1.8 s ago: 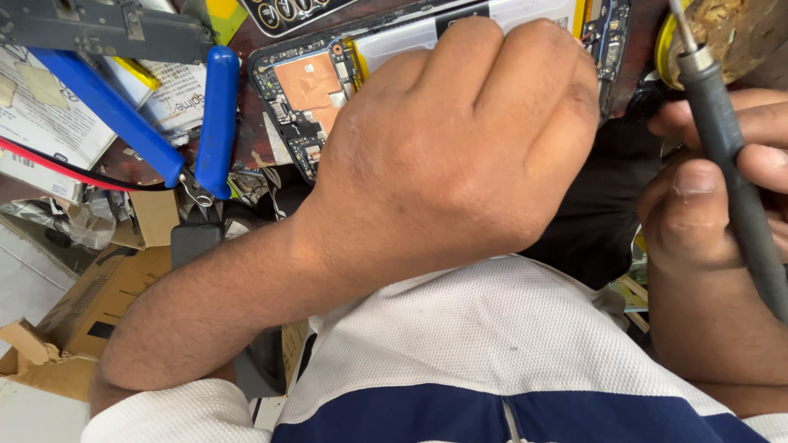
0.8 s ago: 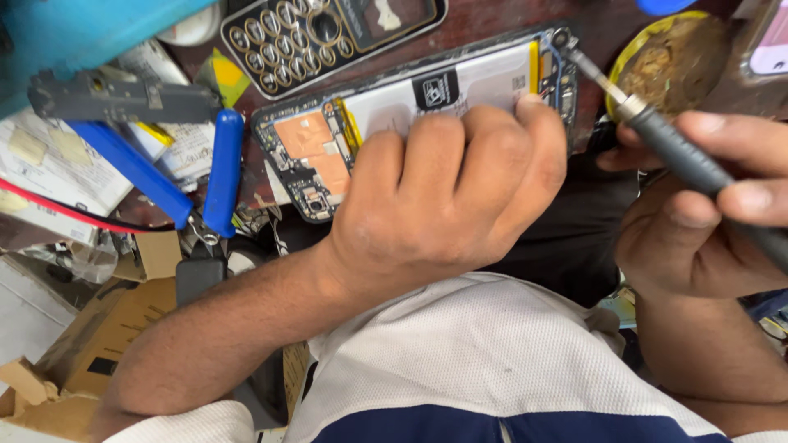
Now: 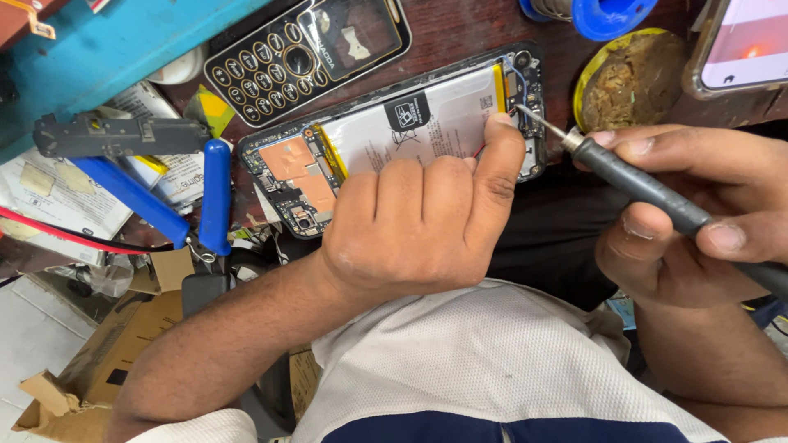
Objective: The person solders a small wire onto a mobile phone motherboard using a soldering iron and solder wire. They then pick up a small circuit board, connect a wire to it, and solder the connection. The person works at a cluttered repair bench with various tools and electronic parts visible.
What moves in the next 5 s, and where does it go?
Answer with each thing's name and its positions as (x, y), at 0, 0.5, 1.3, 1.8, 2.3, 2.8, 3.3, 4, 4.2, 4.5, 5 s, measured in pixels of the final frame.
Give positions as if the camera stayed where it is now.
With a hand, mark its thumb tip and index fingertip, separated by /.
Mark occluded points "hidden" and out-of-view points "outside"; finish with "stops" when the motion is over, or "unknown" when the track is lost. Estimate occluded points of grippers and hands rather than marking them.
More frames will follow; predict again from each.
black-handled soldering iron: (655, 196) (660, 194) (669, 189) (681, 187) (711, 205) (707, 209) (720, 182) (784, 178) (699, 184) (590, 165) (655, 169)
opened smartphone with exposed battery: (394, 139) (394, 139) (394, 139) (394, 139) (394, 139) (394, 139) (394, 139) (394, 139) (394, 139) (403, 120) (371, 111)
short thin red wire: (478, 153) (483, 153) hidden hidden hidden (555, 234) (564, 226) (582, 231) (490, 244) (405, 236) (454, 163)
left hand: (469, 138)/(488, 107) (475, 134)/(501, 103) (475, 136)/(496, 106) (488, 160)/(488, 122) (472, 150)/(469, 138) (554, 235)/(534, 233) (571, 229)/(536, 230) (570, 246)/(554, 235) (494, 243)/(478, 243) (425, 223)/(413, 221) (466, 166)/(454, 159)
right hand: (635, 219)/(714, 194) (637, 224)/(704, 192) (663, 230)/(736, 203) (682, 233)/(746, 211) (622, 184)/(601, 105) (566, 232)/(694, 248) (574, 217)/(694, 214) (606, 217)/(729, 242) (564, 193)/(644, 236) (509, 173)/(552, 224) (550, 188)/(619, 216)

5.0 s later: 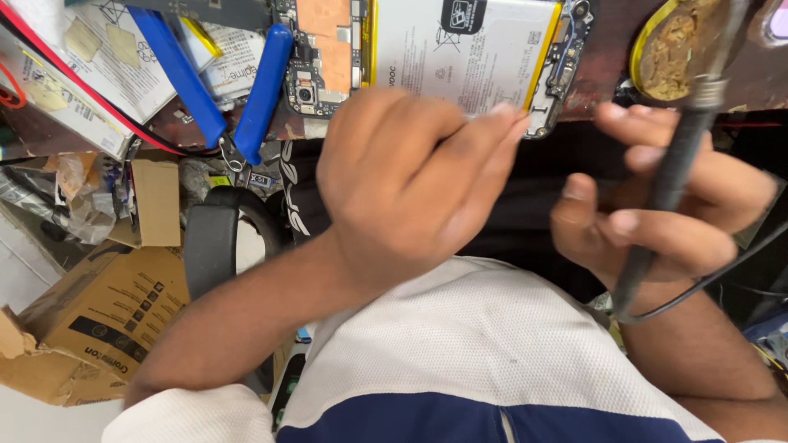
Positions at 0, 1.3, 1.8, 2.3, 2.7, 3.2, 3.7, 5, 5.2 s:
black-handled soldering iron: (677, 166) (628, 196) (640, 187) (645, 181) (646, 180) (648, 179) (638, 187) stops
opened smartphone with exposed battery: (433, 52) (422, 64) stops
short thin red wire: (499, 123) (538, 81) (539, 82) (539, 80) (537, 83) (543, 83) (541, 84) (514, 132) (511, 135)
left hand: (507, 130)/(502, 116) (538, 89)/(532, 92) (542, 91)/(533, 91) (540, 91)/(531, 91) (534, 96)/(534, 85) (535, 98)/(532, 87) (534, 84)/(526, 81) stops
right hand: (571, 176)/(637, 207) (610, 205)/(647, 177) (619, 198)/(663, 179) (633, 203)/(677, 179) (631, 199)/(671, 174) (630, 199)/(674, 177) (615, 189)/(662, 182) (630, 201)/(663, 185) (622, 198)/(656, 183)

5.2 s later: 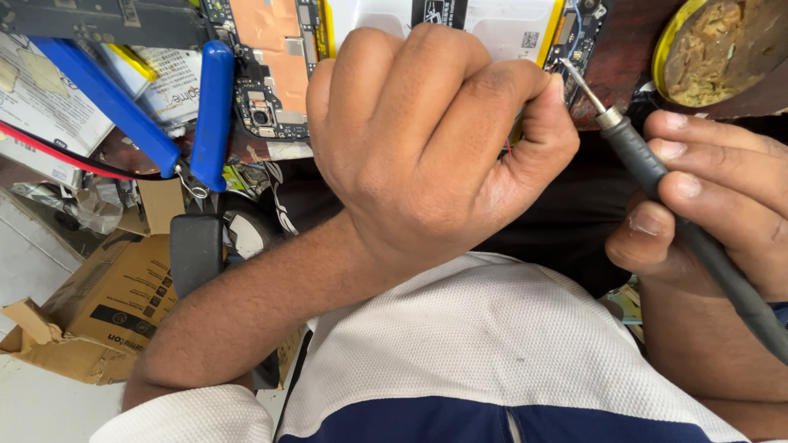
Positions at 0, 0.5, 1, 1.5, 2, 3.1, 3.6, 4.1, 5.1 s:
black-handled soldering iron: (659, 182) (671, 182) (670, 183) (661, 183) (682, 178) (682, 178) (678, 177) (698, 174) hidden
short thin red wire: (510, 144) (509, 145) (511, 144) (510, 144) (511, 144) (512, 141) (513, 141) (526, 95) hidden
left hand: (536, 77)/(528, 75) (535, 79)/(527, 77) (530, 78)/(528, 77) (531, 75)/(530, 73) (534, 78)/(529, 76) (528, 74)/(525, 78) (524, 81)/(527, 73) (526, 112)/(522, 87) (543, 91)/(525, 71)
right hand: (642, 198)/(683, 182) (660, 208)/(704, 179) (659, 207)/(701, 182) (649, 197)/(687, 180) (666, 211)/(713, 173) (679, 209)/(717, 169) (666, 205)/(707, 170) (673, 190)/(738, 149) unknown

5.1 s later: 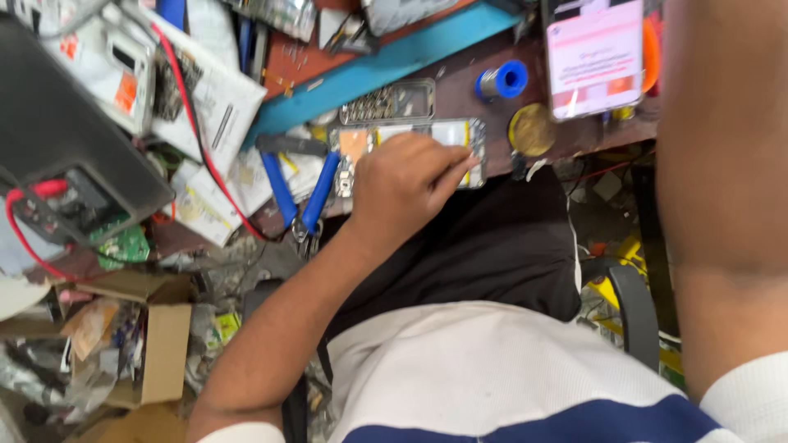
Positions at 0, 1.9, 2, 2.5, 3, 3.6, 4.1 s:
small black circuit board: hidden hidden hidden (551, 105) (451, 140) (407, 99) (407, 99)
left hand: (474, 163)/(464, 156) (481, 167)/(468, 164) (481, 169)/(469, 164) (477, 181)/(459, 176) (457, 185)/(460, 180) (467, 180)/(467, 181) (464, 181)/(457, 187)

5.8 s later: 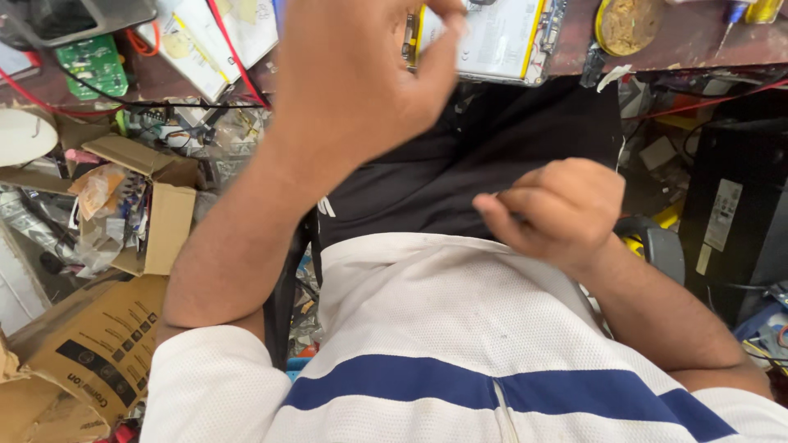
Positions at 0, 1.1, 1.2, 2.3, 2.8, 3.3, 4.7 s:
small black circuit board: hidden (487, 58) (493, 59) hidden hidden hidden (597, 89)
left hand: (450, 20)/(431, 29) (483, 13)/(449, 50) (488, 24)/(453, 52) (549, 82)/(544, 68) (518, 91)/(526, 91) (550, 77)/(540, 71) (553, 61)/(545, 61)
right hand: (479, 190)/(508, 204) (575, 101)/(592, 84) (553, 93)/(569, 76) (574, 77)/(559, 71) unknown

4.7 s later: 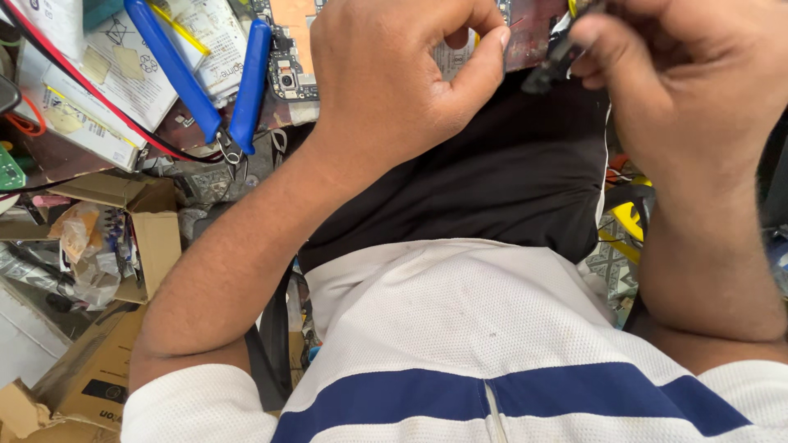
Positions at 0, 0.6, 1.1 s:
short thin red wire: (499, 27) (506, 29) (513, 38)
small black circuit board: (557, 59) (526, 39) (526, 24)
right hand: (598, 37)/(592, 14) (549, 44)/(545, 30) (532, 34)/(530, 33)

